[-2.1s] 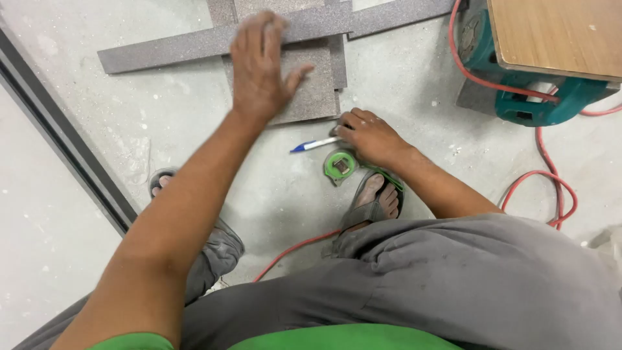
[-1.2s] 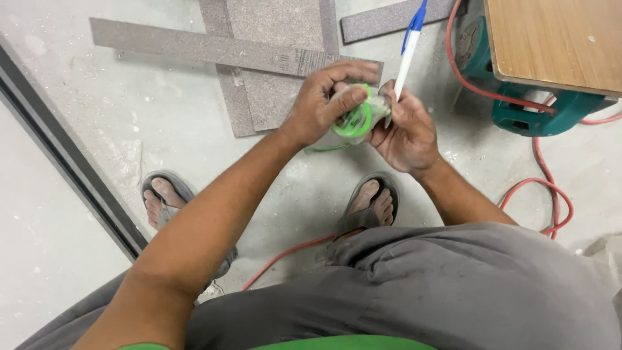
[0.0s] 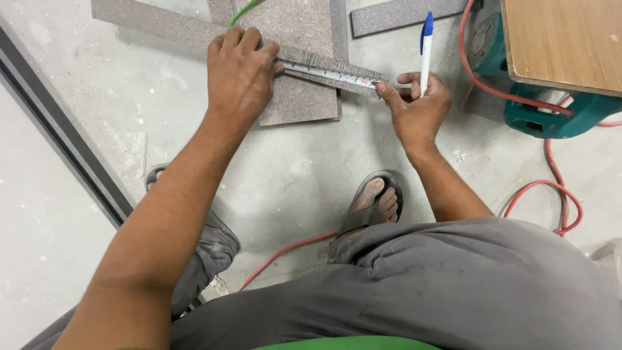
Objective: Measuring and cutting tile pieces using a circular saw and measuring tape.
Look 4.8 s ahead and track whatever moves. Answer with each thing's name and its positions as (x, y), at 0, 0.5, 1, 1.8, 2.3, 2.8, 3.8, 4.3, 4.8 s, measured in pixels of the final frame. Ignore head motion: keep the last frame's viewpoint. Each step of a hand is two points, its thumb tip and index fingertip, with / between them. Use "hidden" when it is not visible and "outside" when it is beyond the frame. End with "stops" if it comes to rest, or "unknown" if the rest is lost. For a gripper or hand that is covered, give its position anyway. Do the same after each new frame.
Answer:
white pen with blue cap: (426, 56) (395, 110) (393, 116) (422, 88) (388, 124) (348, 213) (378, 118) (402, 127) (345, 124)
green tape measure: (272, 66) (276, 69) (279, 68) (273, 54) (174, 60) (162, 48) (244, 83) (231, 82) (234, 83)
long gray tile strip: (206, 35) (206, 38) (208, 38) (208, 41) (250, 43) (238, 86) (170, 63) (153, 65) (160, 64)
left hand: (285, 66)/(273, 54) (282, 69)/(271, 57) (284, 68)/(273, 55) (287, 58)/(273, 48) (144, 13)/(156, 17) (219, 14)/(223, 11) (247, 81)/(247, 74) (232, 69)/(234, 69) (238, 76)/(240, 71)
right hand: (381, 85)/(397, 86) (370, 92)/(374, 90) (370, 98)/(378, 99) (423, 62)/(415, 54) (361, 105)/(362, 95) (324, 198)/(311, 168) (353, 83)/(359, 77) (400, 78)/(380, 78) (329, 99)/(336, 97)

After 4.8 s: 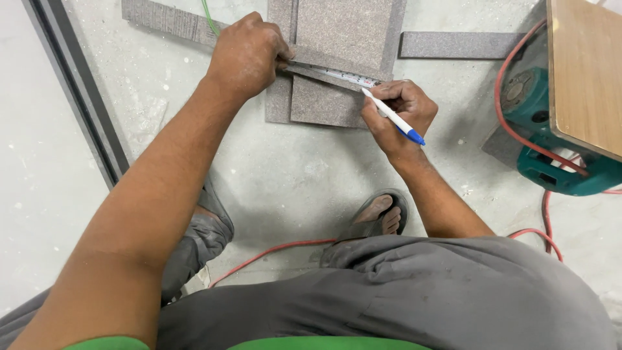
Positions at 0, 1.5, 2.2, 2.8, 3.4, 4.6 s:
white pen with blue cap: (394, 117) (312, 162) stops
green tape measure: (282, 63) (275, 175) (270, 180) (266, 184) stops
long gray tile strip: (216, 34) (240, 47) stops
teal circular saw with wooden base plate: (573, 112) (573, 112) (593, 56) (499, 125) (504, 114) (499, 117)
left hand: (282, 59)/(285, 55) (303, 179)/(310, 159) (456, 119)/(440, 67) (395, 97)/(425, 64) (418, 100)/(401, 92) (434, 79)/(413, 66)
right hand: (370, 94)/(377, 93) (474, 126)/(473, 135) (505, 133)/(527, 115) (421, 206)/(432, 193) (534, 158)/(539, 127) (480, 157)/(492, 141)

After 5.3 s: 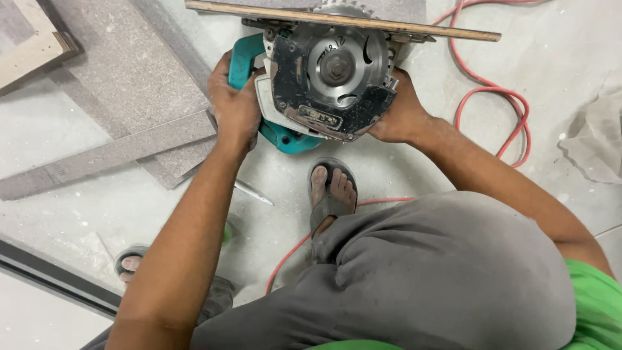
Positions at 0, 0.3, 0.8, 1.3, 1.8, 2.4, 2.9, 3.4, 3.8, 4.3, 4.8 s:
teal circular saw with wooden base plate: (321, 78) (323, 76) (328, 73) (356, 90) (348, 91) (353, 65) (343, 109) (323, 85) (288, 54) (299, 60) (306, 96)
short gray tile strip: (267, 2) (267, 2) (267, 2) (267, 2) (267, 2) (267, 2) (267, 2) (323, 67) (366, 119) (434, 81) (451, 50)
left hand: (263, 69)/(254, 50) (265, 64)/(259, 44) (278, 53)/(274, 43) (303, 115)/(294, 104) (312, 117)/(305, 110) (305, 100)/(299, 92) (285, 121)/(281, 107) (277, 113)/(269, 97) (270, 95)/(275, 91) (272, 97)/(278, 99) (279, 112)/(280, 108)
right hand: (347, 113)/(344, 93) (349, 111)/(347, 93) (359, 103)/(358, 87) (401, 103)/(395, 73) (500, 96)/(486, 49) (486, 66)/(457, 52) outside unknown

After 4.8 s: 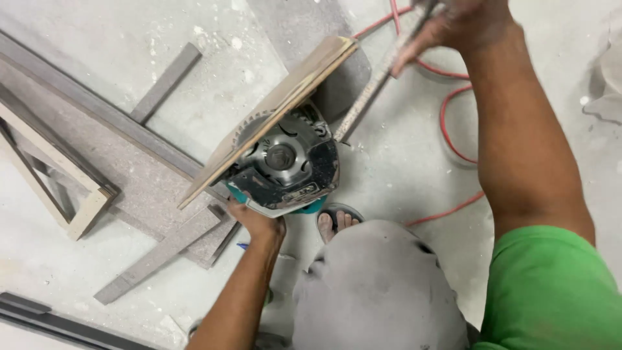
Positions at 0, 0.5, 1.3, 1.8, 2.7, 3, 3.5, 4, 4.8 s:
teal circular saw with wooden base plate: (280, 156) (285, 141) (291, 141) (301, 138) (302, 122) (303, 118) (296, 121) (304, 119) (316, 106)
short gray tile strip: (379, 78) (383, 146) stops
left hand: (259, 180)/(259, 177) (266, 169)/(262, 166) (261, 163)/(254, 154) (263, 159)/(260, 152) (260, 148)/(260, 145) (262, 146)/(265, 146) (253, 144)/(255, 145) (255, 146)/(254, 147) (256, 142)/(249, 135)
right hand: (405, 96)/(461, 56) (379, 147)/(402, 103) (372, 44)/(364, 17) (347, 36)/(356, 28) outside outside outside outside (391, 27)/(351, 28)

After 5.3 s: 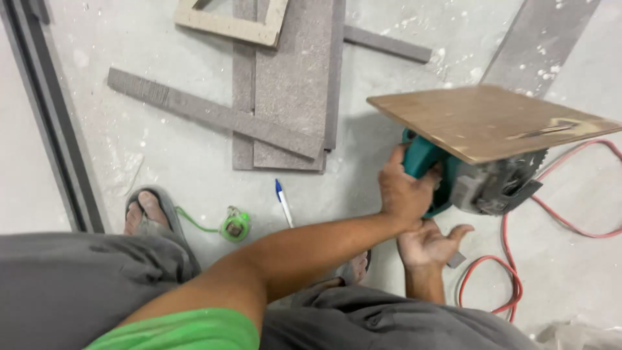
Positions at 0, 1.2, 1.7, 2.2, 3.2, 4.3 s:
teal circular saw with wooden base plate: (476, 156) (507, 176) (523, 116) (395, 150) (377, 144) (384, 119)
beige triangular frame square: (233, 15) (282, 96) (291, 64) (306, 66) (312, 55) (318, 59)
left hand: (438, 169)/(423, 151) (274, 165)/(277, 136) (311, 132)/(318, 97) (316, 125)/(325, 94) (318, 128)/(322, 99) (320, 136)/(323, 107)
right hand: (482, 229)/(429, 195) (478, 202)/(472, 195) (552, 174)/(552, 166) (416, 209)/(422, 174) (388, 198)/(396, 179) (399, 179)/(406, 153)

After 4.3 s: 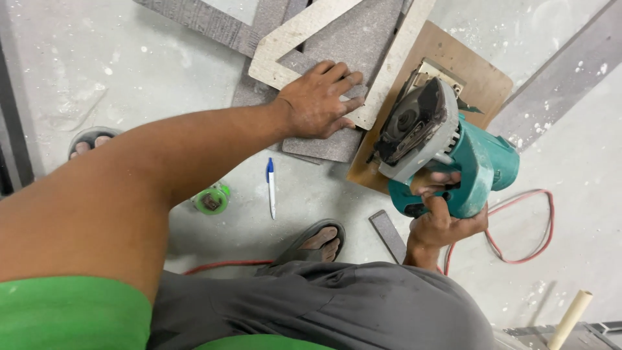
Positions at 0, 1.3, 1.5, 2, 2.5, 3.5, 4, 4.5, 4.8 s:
teal circular saw with wooden base plate: (439, 134) (477, 201) (476, 216) (468, 223) (460, 231) (469, 196) (459, 200) (476, 202) (467, 193)
beige triangular frame square: (345, 49) (324, 48) (295, 56) (299, 30) (304, 0) stops
right hand: (436, 193)/(451, 172) (455, 234)/(453, 228) (445, 231)/(448, 228) (448, 241)/(440, 234) (475, 249)/(458, 233) (401, 224)/(422, 202) (410, 241)/(435, 231) (425, 237)/(448, 229) (431, 245)/(441, 242)

